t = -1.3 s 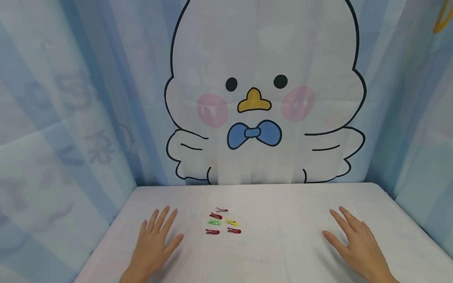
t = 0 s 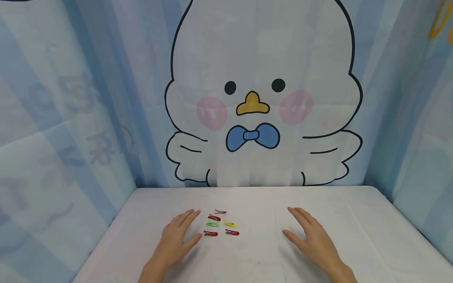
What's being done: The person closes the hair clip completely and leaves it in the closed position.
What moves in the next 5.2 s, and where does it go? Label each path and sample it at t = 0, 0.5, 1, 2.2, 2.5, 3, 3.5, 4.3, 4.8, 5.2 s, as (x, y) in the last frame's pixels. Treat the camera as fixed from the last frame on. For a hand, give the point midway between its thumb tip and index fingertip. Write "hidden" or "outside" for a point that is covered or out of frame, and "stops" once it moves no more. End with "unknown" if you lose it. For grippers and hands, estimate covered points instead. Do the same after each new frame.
red hair clip: (211, 233) (211, 233) (211, 233) (211, 234) (210, 234) (218, 229) (231, 229) (246, 230) stops
left hand: (203, 221) (207, 223) (209, 228) (209, 233) (209, 231) (216, 227) (226, 226) (241, 225) (244, 224) (245, 225)
right hand: (286, 218) (277, 218) (272, 218) (277, 221) (278, 220) (277, 218) (273, 219) (257, 222) (254, 227) (255, 227)

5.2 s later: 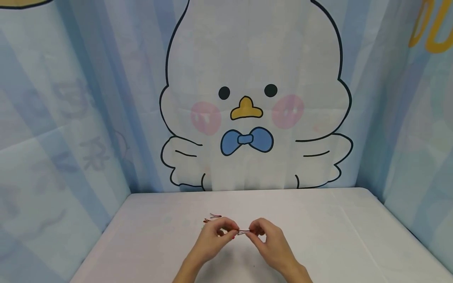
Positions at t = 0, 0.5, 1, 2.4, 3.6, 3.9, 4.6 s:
red hair clip: (244, 232) (245, 231) (244, 232) (246, 229) (256, 218) (261, 218) (268, 215)
left hand: (240, 228) (241, 230) (240, 231) (241, 227) (228, 225) (226, 228) (224, 233)
right hand: (249, 230) (250, 230) (249, 231) (250, 229) (260, 219) (265, 218) (272, 215)

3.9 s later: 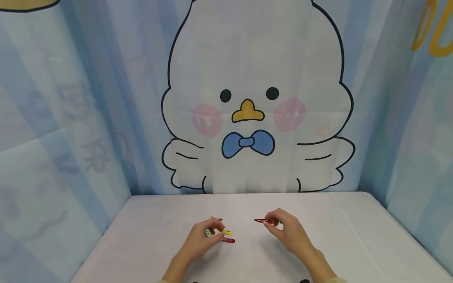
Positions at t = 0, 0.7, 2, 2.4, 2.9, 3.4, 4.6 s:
red hair clip: (262, 221) (269, 218) (278, 222) (279, 225) stops
red hair clip: (228, 241) (228, 241) (228, 241) (228, 241) (227, 240) (230, 236) (243, 232)
left hand: (226, 231) (224, 236) (226, 239) (227, 239) (225, 238) (226, 236) (239, 229)
right hand: (266, 221) (273, 219) (281, 221) (282, 224) (282, 222) (279, 214) (260, 223)

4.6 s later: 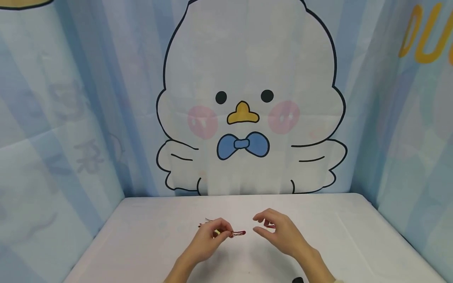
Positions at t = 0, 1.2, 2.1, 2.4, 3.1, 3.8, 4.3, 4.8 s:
red hair clip: (238, 233) (240, 231) (239, 230) (239, 230) (241, 229) (248, 223) (258, 221) (267, 224)
left hand: (234, 230) (238, 230) (235, 228) (236, 228) (236, 227) (227, 224) (217, 224) (216, 223)
right hand: (254, 224) (246, 230) (244, 230) (244, 230) (243, 229) (252, 223) (261, 222) (270, 224)

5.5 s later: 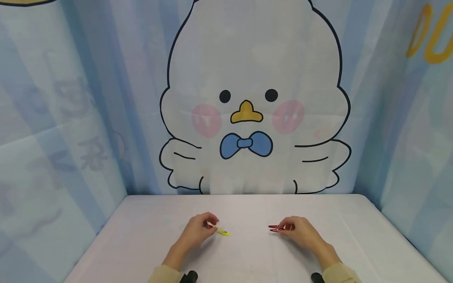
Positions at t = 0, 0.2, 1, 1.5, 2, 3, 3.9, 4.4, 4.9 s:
yellow hair clip: (223, 233) (223, 233) (223, 233) (223, 232) (225, 231) (231, 224) (237, 228) (238, 232) (238, 233)
left hand: (219, 224) (219, 225) (220, 228) (221, 229) (223, 227) (227, 222) (233, 224) (236, 227) (237, 231)
right hand: (280, 229) (280, 232) (280, 231) (280, 227) (279, 223) (267, 220) (251, 226) (245, 231) (245, 230)

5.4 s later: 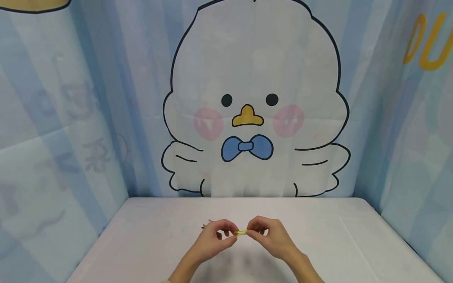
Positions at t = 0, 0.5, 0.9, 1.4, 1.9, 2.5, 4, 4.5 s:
yellow hair clip: (241, 233) (240, 232) (240, 231) (240, 230) (242, 231) (251, 228) (278, 238) (280, 244)
left hand: (239, 232) (238, 230) (237, 230) (237, 228) (238, 228) (231, 227) (201, 229) (201, 232)
right hand: (248, 230) (246, 229) (246, 231) (245, 231) (246, 231) (255, 228) (280, 239) (284, 243)

